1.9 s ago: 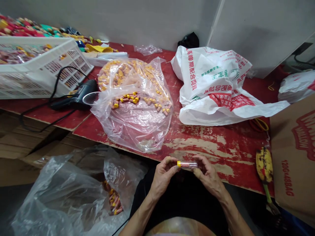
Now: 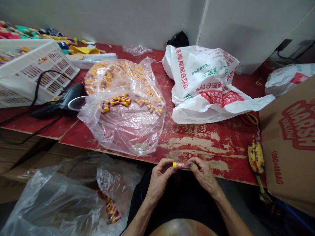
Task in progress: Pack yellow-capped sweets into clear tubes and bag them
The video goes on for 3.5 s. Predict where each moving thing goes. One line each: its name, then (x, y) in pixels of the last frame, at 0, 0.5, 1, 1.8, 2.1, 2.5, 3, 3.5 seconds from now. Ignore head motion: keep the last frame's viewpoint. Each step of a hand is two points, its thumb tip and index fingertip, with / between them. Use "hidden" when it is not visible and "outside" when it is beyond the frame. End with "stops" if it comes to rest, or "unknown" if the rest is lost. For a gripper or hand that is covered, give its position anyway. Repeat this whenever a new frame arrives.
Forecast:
small clear tube with yellow cap and pink label: (181, 165) (180, 164) (181, 167) (185, 168) (193, 161) (191, 162) (189, 164) (184, 169)
left hand: (175, 167)/(174, 162) (175, 168)/(174, 162) (176, 169)/(176, 164) (178, 169)/(179, 166) (175, 164)/(177, 159) (175, 161)/(177, 158) (180, 168)/(180, 165) (177, 168)/(179, 167)
right hand: (189, 164)/(189, 168) (188, 166)/(187, 163) (186, 167)/(186, 168) (185, 170)/(184, 166) (193, 160)/(193, 162) (192, 156)/(194, 157) (193, 161)/(191, 162) (187, 174)/(185, 167)

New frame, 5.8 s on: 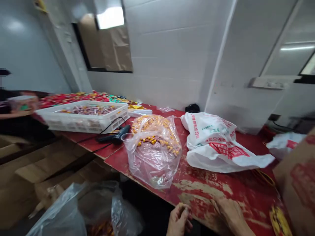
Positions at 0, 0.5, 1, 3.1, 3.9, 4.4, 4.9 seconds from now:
small clear tube with yellow cap and pink label: hidden hidden hidden hidden (196, 187) (213, 202) hidden

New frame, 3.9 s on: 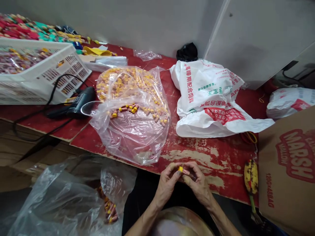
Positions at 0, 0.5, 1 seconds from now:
small clear tube with yellow cap and pink label: (185, 171) (199, 174) hidden
right hand: (184, 174)/(184, 166) (200, 174)/(198, 174) unknown

